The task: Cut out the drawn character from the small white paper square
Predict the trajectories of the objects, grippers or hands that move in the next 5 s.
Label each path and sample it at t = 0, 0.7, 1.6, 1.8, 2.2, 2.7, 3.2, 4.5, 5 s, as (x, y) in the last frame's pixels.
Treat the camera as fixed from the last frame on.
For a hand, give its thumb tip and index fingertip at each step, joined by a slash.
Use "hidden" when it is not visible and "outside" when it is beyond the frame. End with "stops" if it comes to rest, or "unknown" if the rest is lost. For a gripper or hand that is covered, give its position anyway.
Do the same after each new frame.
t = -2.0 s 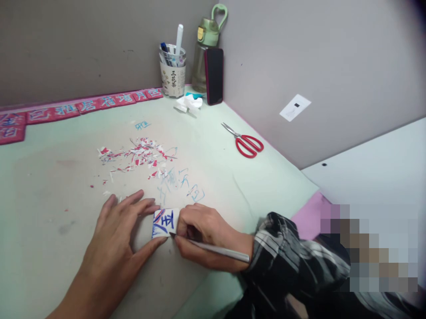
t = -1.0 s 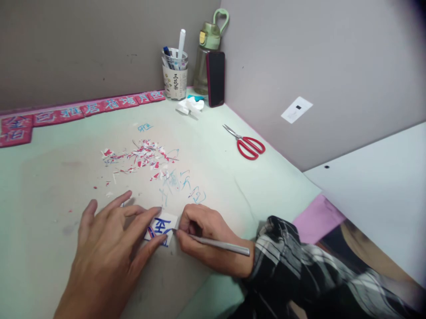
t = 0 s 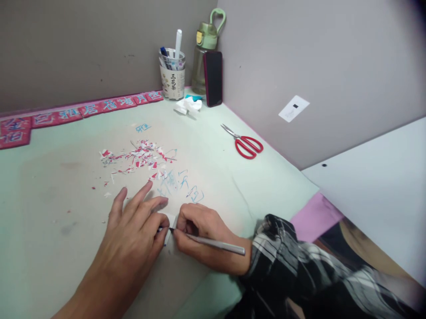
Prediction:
small white square with blue character: (166, 224) (158, 228) (160, 235) stops
silver craft knife: (210, 242) (211, 242) (212, 235) (213, 240) (212, 244) (212, 239) (210, 246) (210, 251) (212, 245)
left hand: (162, 225)/(164, 228) (111, 229)/(121, 225) (160, 246)/(155, 222) (160, 243)/(154, 225) (161, 247)/(155, 229) stops

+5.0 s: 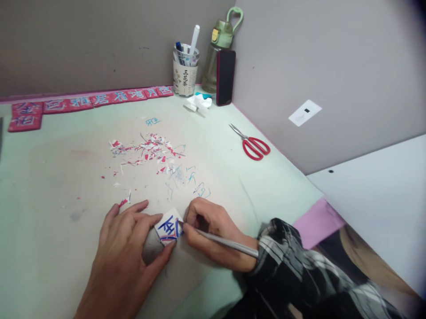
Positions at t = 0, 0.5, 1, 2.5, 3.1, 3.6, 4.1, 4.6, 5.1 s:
silver craft knife: (221, 240) (219, 246) (220, 251) (227, 242) (225, 244) (226, 243) (222, 246) (219, 249) (218, 251)
left hand: (170, 238)/(162, 221) (170, 237)/(162, 221) (169, 238)/(162, 222) (176, 240)/(172, 210) (166, 235)/(173, 224) (165, 238)/(162, 215) (166, 239)/(163, 219) stops

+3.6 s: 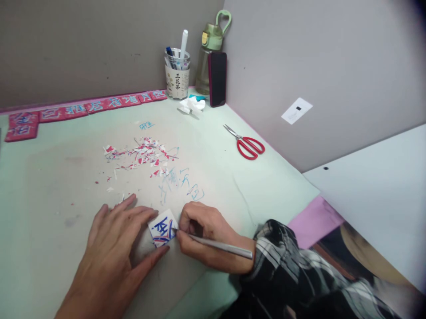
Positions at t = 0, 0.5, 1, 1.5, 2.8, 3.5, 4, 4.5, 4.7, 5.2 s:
silver craft knife: (216, 244) (212, 247) (209, 251) (208, 252) (209, 258) (211, 265) (211, 267) (212, 275) (211, 282) (212, 279)
left hand: (158, 241)/(155, 218) (159, 242)/(155, 222) (160, 242)/(155, 223) (161, 244)/(156, 224) (159, 242)/(156, 224) (159, 243)/(157, 225) (159, 243)/(156, 224) (159, 243)/(156, 224) (161, 244)/(159, 218) (156, 237)/(162, 236)
right hand: (182, 234)/(190, 237) (180, 229)/(185, 236) (178, 227)/(183, 236) (178, 229)/(183, 237) (180, 234)/(186, 240) (181, 237)/(186, 245) (182, 239)/(188, 248) (182, 244)/(187, 255) stops

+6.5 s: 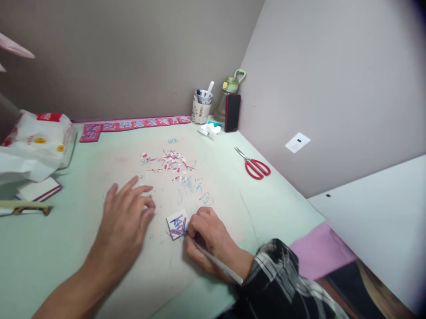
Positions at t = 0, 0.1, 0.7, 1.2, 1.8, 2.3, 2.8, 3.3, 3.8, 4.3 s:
silver craft knife: (214, 260) (214, 260) (224, 221) (221, 224) (221, 227) (220, 229) (220, 231) (221, 234) (222, 238) (223, 231)
left hand: (151, 209)/(153, 211) (145, 206)/(144, 205) (172, 227)/(170, 206) (175, 229)/(176, 210) stops
right hand: (194, 235)/(197, 243) (195, 235)/(196, 244) (198, 219)/(206, 220) (196, 216)/(201, 219) (197, 216)/(201, 220) (197, 219)/(200, 222) (195, 221)/(202, 223) (195, 224)/(203, 226) stops

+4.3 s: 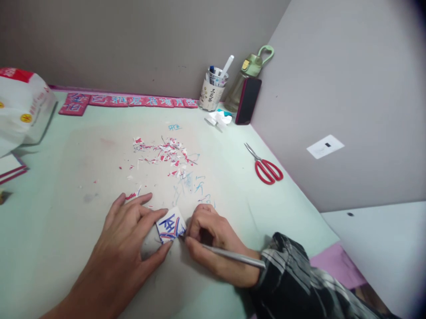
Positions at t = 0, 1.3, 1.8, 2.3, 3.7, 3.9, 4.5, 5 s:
small white square with blue character: (170, 226) (171, 223) (172, 226) (169, 227) (170, 232) (172, 234) (167, 231) (163, 228)
silver craft knife: (226, 253) (231, 234) (232, 246) (225, 266) (225, 275) (235, 243) (205, 263) (225, 202)
left hand: (165, 234)/(168, 214) (163, 233)/(159, 211) (166, 235)/(164, 214) (164, 236)/(165, 216) (165, 241)/(168, 221) (165, 246)/(168, 224) unknown
right hand: (191, 239)/(202, 246) (192, 233)/(203, 233) (192, 233)/(203, 240) (188, 233)/(176, 234) (189, 235)/(188, 242) (204, 214)/(203, 222) outside/(169, 316) (192, 192)/(199, 201)

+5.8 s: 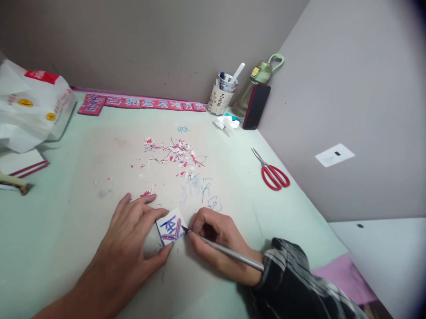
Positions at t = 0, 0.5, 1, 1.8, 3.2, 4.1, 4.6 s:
silver craft knife: (225, 250) (225, 252) (226, 254) (226, 260) (229, 257) (233, 248) (232, 234)
right hand: (192, 237)/(200, 242) (192, 239)/(199, 243) (193, 245)/(201, 246) (193, 249)/(203, 252) (194, 248)/(205, 253) (200, 235)/(209, 238) (203, 220)/(207, 222)

